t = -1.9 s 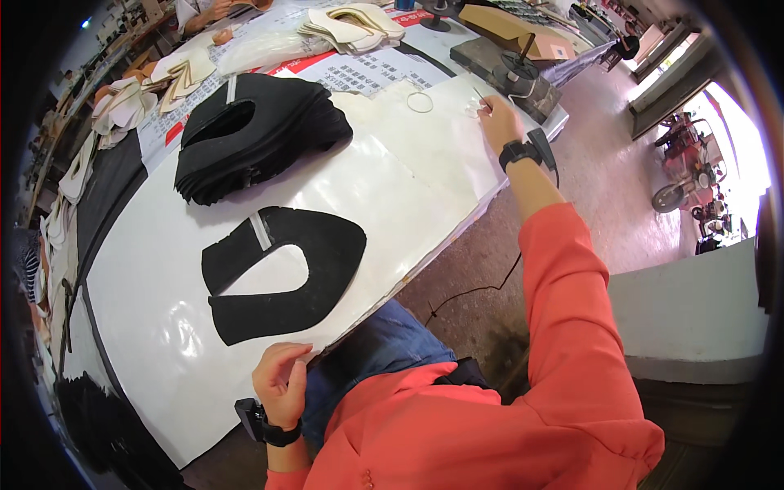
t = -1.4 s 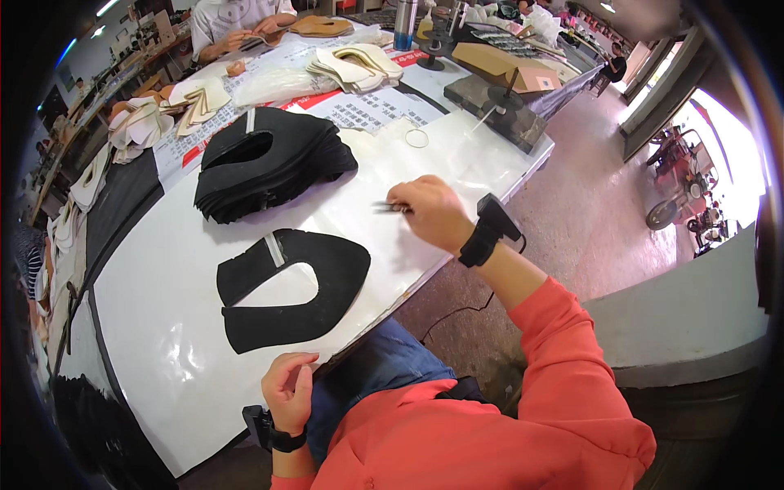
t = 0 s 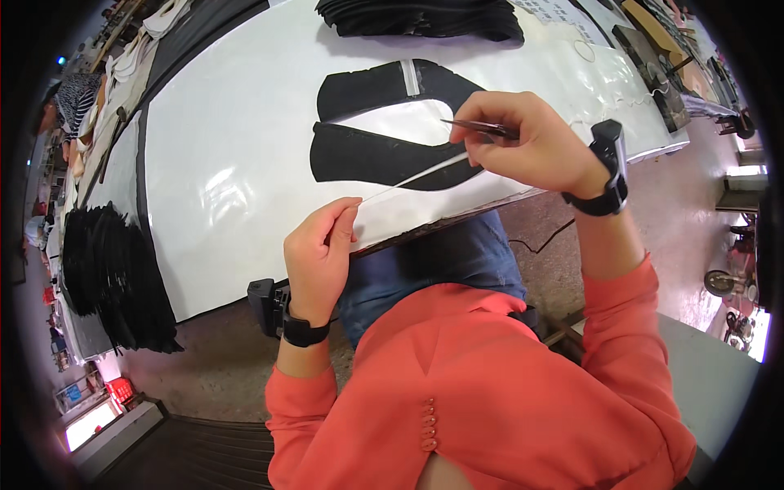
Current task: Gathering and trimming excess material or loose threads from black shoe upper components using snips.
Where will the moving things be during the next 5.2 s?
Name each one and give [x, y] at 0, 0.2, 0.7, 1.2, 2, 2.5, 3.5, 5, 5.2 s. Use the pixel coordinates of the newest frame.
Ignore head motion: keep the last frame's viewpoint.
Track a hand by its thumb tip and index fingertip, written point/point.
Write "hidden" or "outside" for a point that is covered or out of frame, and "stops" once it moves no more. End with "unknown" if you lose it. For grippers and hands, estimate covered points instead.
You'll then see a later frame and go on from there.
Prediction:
thread snips: [483, 127] [460, 116] [409, 160] [512, 11] [364, 107] [365, 168] [363, 128] [440, 208] [439, 208]
black U-shaped shoe upper: [459, 96] [459, 96] [459, 96] [480, 131] [490, 187] [496, 195] stops
thin white tape strip: [423, 174] [431, 177] [400, 191] [465, 25] [361, 133] [377, 203] [374, 180] [398, 171] [399, 171]
left hand: [351, 211]/[355, 202] [366, 209]/[367, 202] [394, 197]/[390, 196] [425, 222]/[419, 178] [368, 234]/[357, 205] [374, 237]/[356, 212] [377, 235]/[374, 208] [363, 202]/[374, 183] [362, 202]/[375, 184]
right hand: [474, 151]/[461, 140] [436, 149]/[429, 126] [415, 191]/[414, 180] [482, 17]/[490, 24] [372, 126]/[381, 117] [385, 187]/[391, 179] [378, 154]/[384, 145] [459, 204]/[433, 185] [457, 202]/[437, 187]

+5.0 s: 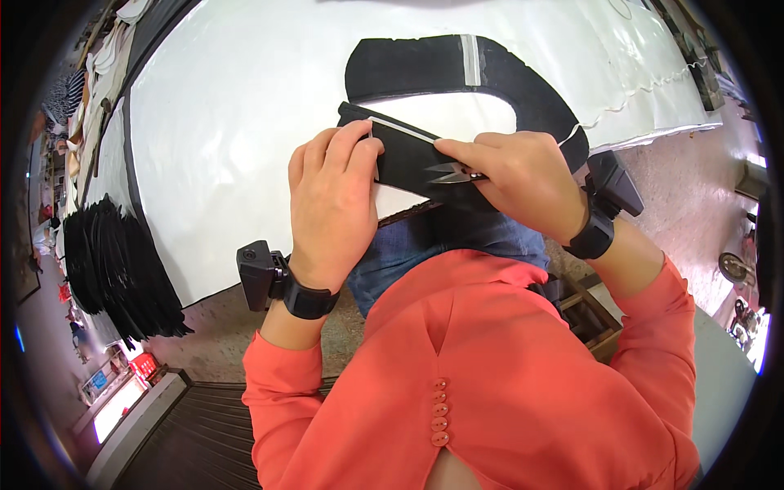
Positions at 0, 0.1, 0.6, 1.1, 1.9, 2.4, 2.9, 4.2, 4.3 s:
thread snips: [456, 173] [454, 173] [450, 174] [434, 164] [470, 110] [464, 117] [476, 113] [466, 90] [466, 90]
black U-shaped shoe upper: [543, 116] [543, 116] [549, 124] [495, 75] [482, 65] [484, 66] [486, 68] [462, 60] [462, 60]
thin white tape strip: [404, 130] [405, 130] [411, 133] [387, 156] [431, 149] [451, 143] [458, 144] [473, 127] [473, 127]
left hand: [364, 168]/[376, 146] [363, 168]/[376, 147] [371, 165]/[381, 125] [366, 188]/[365, 156] [405, 190]/[413, 167] [441, 186]/[455, 169] [443, 184]/[454, 170] [468, 170]/[476, 156] [467, 169]/[477, 155]
right hand: [478, 168]/[447, 147] [476, 166]/[452, 148] [467, 175]/[450, 152] [452, 165]/[426, 152] [469, 138]/[491, 136] [471, 140]/[487, 134] [483, 135]/[495, 131] [486, 115]/[496, 104] [486, 114]/[495, 102]

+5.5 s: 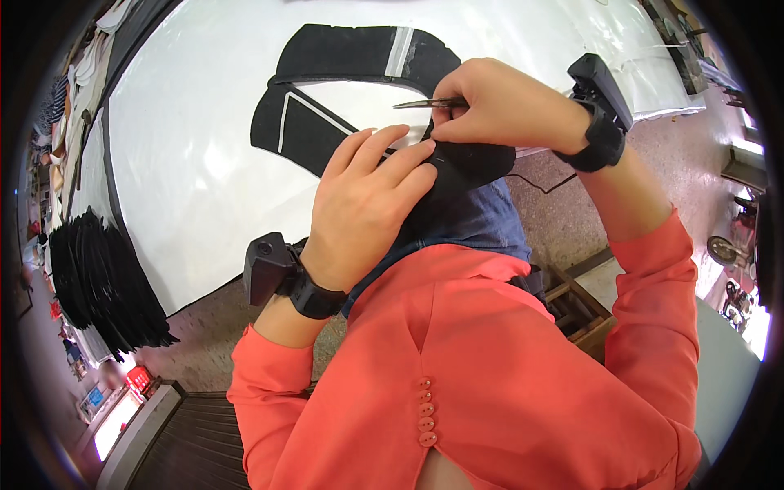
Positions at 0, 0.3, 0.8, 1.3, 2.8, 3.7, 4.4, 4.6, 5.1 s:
thread snips: [431, 104] [438, 87] [432, 95] [437, 83] [421, 106] [424, 111] [430, 88] [438, 84] [436, 94]
black U-shaped shoe upper: [459, 165] [461, 159] [459, 165] [462, 167] [328, 136] [325, 152] [323, 149] [322, 149] [315, 155]
thin white tape strip: [432, 138] [435, 131] [436, 133] [439, 121] [424, 137] [419, 140] [428, 128] [431, 126] [429, 132]
right hand: [449, 128]/[462, 118] [452, 115]/[466, 104] [451, 118]/[461, 106] [453, 110]/[464, 99] [441, 124]/[454, 118] [434, 130]/[451, 125] [446, 117]/[459, 112] [448, 112]/[462, 104] [447, 123]/[459, 118]

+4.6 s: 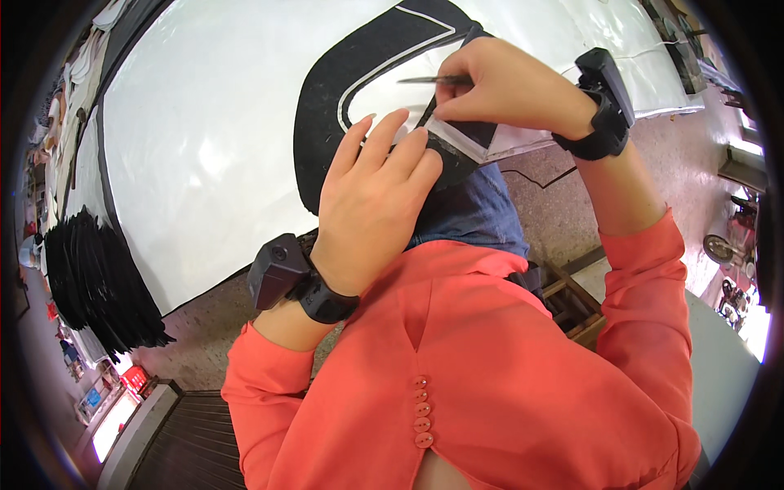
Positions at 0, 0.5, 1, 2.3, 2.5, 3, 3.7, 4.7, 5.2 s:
thread snips: [437, 80] [435, 89] [448, 67] [464, 61] [484, 47] [480, 52] [507, 153] [522, 84] [459, 149]
black U-shaped shoe upper: [318, 145] [311, 150] [311, 148] [301, 156] [302, 154] [301, 142] [303, 132] [299, 117] [325, 198]
thin white tape strip: [430, 121] [425, 127] [430, 116] [441, 98] [446, 89] [446, 77] [467, 104] [654, 47] [654, 47]
left hand: [410, 170]/[427, 155] [409, 182]/[419, 164] [418, 171]/[426, 155] [417, 147]/[444, 133] [422, 140]/[450, 125] [435, 114]/[456, 105] [429, 127]/[485, 107] [436, 123]/[483, 107] [245, 136]/[251, 119]
right hand: [447, 108]/[461, 99] [446, 119]/[458, 114] [453, 96]/[464, 91] [470, 89]/[485, 86] [477, 77]/[493, 78] [480, 77]/[491, 77] [525, 142]/[513, 128] [529, 87]/[546, 100] [458, 159]/[460, 140]

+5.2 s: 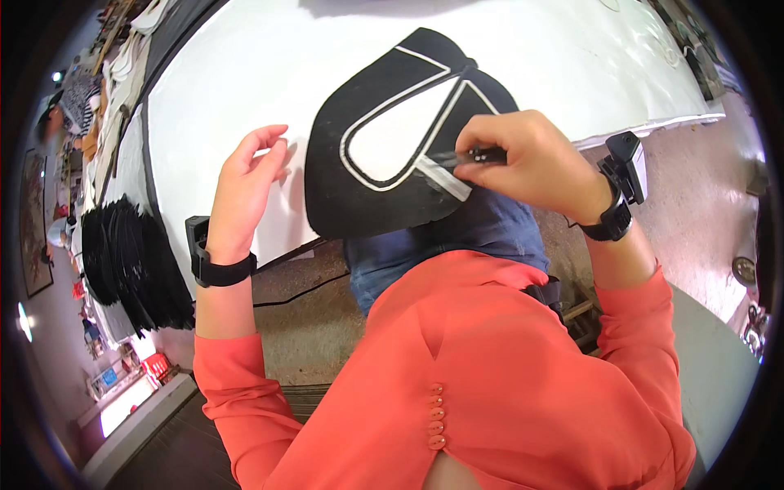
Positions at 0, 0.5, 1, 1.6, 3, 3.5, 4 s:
thread snips: [472, 157] [440, 146] [467, 122] [451, 126] [457, 129] [672, 65] [623, 22]
black U-shaped shoe upper: [352, 200] [316, 163] [181, 184] [192, 183] stops
black U-shaped shoe upper: hidden hidden outside outside outside [424, 145] [426, 144]
left hand: [283, 141]/[289, 127] [290, 153]/[295, 134] [169, 183]/[159, 178] [226, 44]/[215, 23] outside [354, 196]/[368, 173] [370, 246]/[376, 204]
right hand: [470, 166]/[472, 149] [438, 158]/[443, 144] [451, 131]/[459, 124] [448, 135]/[450, 125] [455, 128]/[464, 126] [668, 60]/[667, 62] [634, 33]/[626, 18]

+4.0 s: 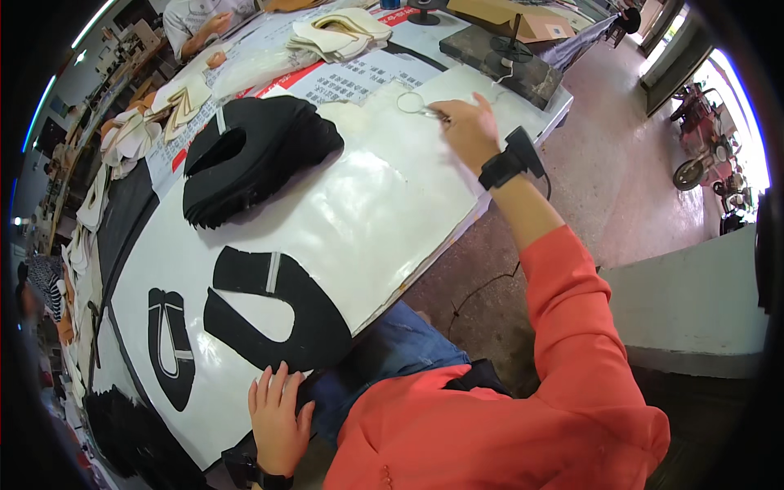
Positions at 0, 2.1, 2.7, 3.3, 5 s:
thread snips: [432, 114] [273, 357] [298, 357] [280, 240] [256, 313]
black U-shaped shoe upper: [311, 328] [293, 301] [293, 301] [326, 337] [357, 333]
thin white tape strip: [488, 91] [265, 368] [285, 372] [282, 264] [273, 341]
left hand: [309, 406]/[299, 378] [270, 367]/[283, 367] [279, 370]/[294, 381] [292, 370]/[268, 348] [293, 380]/[276, 363]
right hand: [445, 116]/[434, 107] [274, 367]/[265, 354] [297, 365]/[290, 355] [281, 262]/[287, 252] [269, 329]/[288, 320]

